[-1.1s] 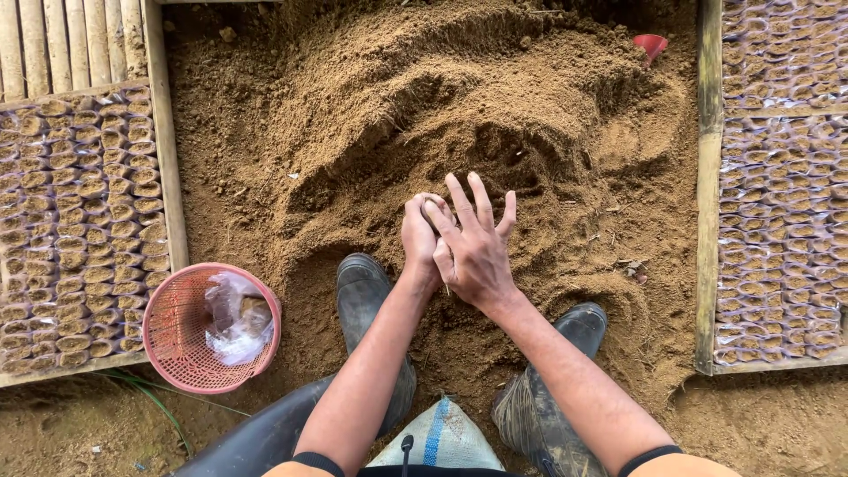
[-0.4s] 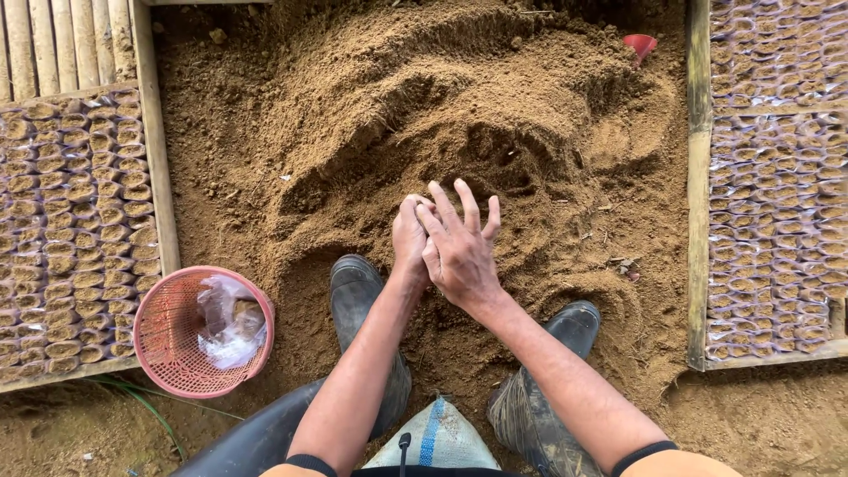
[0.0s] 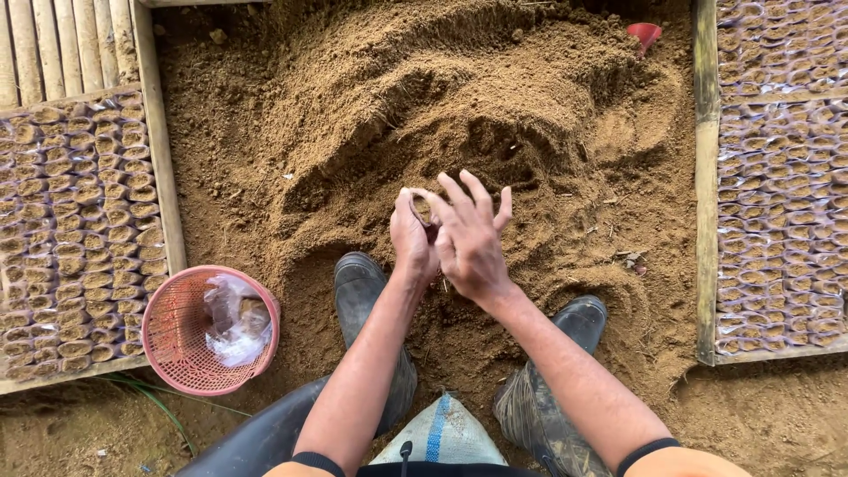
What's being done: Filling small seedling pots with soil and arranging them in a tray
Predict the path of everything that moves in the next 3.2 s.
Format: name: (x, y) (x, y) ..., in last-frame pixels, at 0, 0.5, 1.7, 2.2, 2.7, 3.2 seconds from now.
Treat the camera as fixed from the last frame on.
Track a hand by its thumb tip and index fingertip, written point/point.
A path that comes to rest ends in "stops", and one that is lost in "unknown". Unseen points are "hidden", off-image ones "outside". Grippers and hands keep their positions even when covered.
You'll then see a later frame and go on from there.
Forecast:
small soil-filled plastic seedling pot: (421, 209) (386, 203) (414, 209) (428, 210) stops
left hand: (405, 189)/(425, 197) (364, 186)/(389, 187) (401, 192)/(420, 196) (414, 195)/(432, 197) (422, 200)/(446, 210) (395, 202)/(428, 172)
right hand: (447, 222)/(428, 192) (451, 246)/(450, 211) (480, 203)/(483, 170) (460, 224)/(434, 187) (450, 227)/(426, 208) (437, 243)/(438, 184)

